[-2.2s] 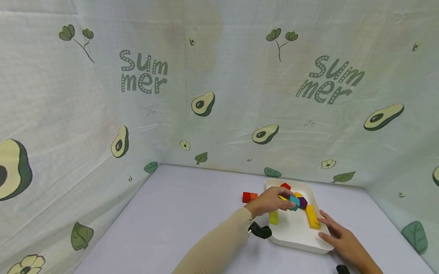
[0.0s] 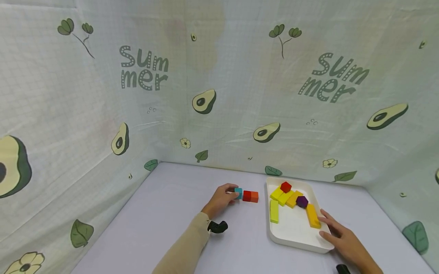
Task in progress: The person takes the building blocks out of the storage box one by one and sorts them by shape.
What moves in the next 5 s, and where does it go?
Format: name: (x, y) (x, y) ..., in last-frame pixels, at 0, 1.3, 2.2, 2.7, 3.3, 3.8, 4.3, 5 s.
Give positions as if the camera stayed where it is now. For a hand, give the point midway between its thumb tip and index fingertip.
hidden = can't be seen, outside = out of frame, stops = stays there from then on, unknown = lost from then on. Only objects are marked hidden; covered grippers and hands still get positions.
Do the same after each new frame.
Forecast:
left hand: (240, 193) (241, 194) (241, 195) (240, 192) (259, 186) (283, 190) (298, 197) (302, 200)

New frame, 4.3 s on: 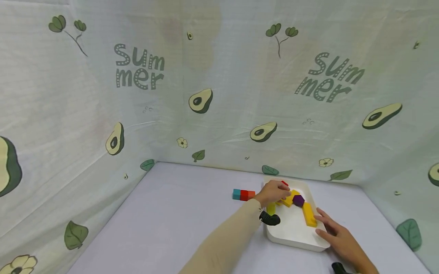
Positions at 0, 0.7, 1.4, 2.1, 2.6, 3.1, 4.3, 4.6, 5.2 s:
purple cube block: (298, 200) (298, 200) (300, 201) (300, 202) (300, 202) (301, 200) (287, 196) (283, 195) (273, 190)
left hand: (294, 196) (298, 199) (302, 202) (303, 203) (304, 204) (304, 202) (292, 196) (289, 195) (279, 191)

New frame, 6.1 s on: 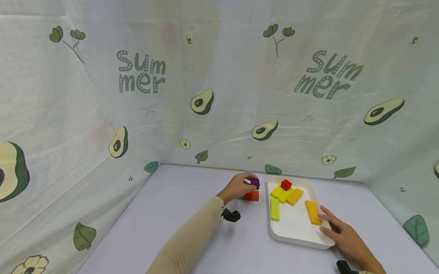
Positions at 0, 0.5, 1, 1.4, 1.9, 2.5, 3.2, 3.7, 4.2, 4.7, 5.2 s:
purple cube block: (254, 183) (236, 184) (230, 191) (231, 193) stops
left hand: (260, 185) (241, 185) (233, 191) (235, 194) (234, 193) (234, 195) (231, 191) (229, 186) (236, 178) (256, 179) (272, 184)

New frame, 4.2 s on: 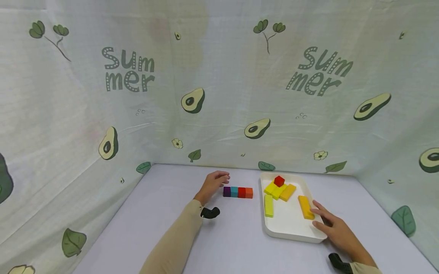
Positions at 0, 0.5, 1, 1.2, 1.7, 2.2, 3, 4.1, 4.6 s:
left hand: (229, 177) (250, 176) (265, 181) (269, 183) (278, 182) (281, 181) stops

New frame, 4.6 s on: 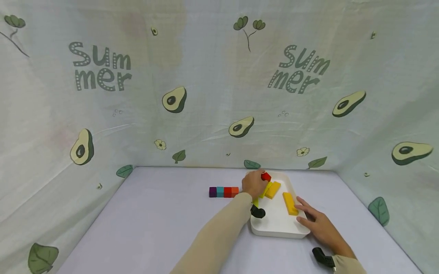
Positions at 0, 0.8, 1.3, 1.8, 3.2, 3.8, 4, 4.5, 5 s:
red cube block: (265, 177) (259, 175) (256, 173) (252, 176) (238, 176) (218, 177) (215, 178) (203, 186) (204, 192)
left hand: (269, 178) (262, 176) (259, 174) (257, 177) (241, 176) (220, 178) (216, 180) (204, 188) (206, 194)

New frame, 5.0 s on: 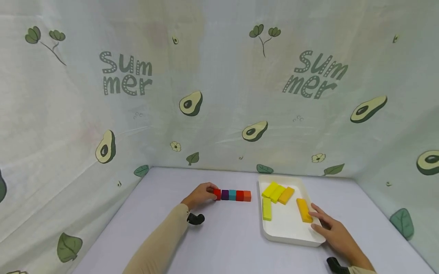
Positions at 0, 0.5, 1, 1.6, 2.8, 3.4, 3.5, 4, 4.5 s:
left hand: (218, 196) (219, 196) (219, 195) (226, 177) (275, 203) (272, 207) (272, 208) stops

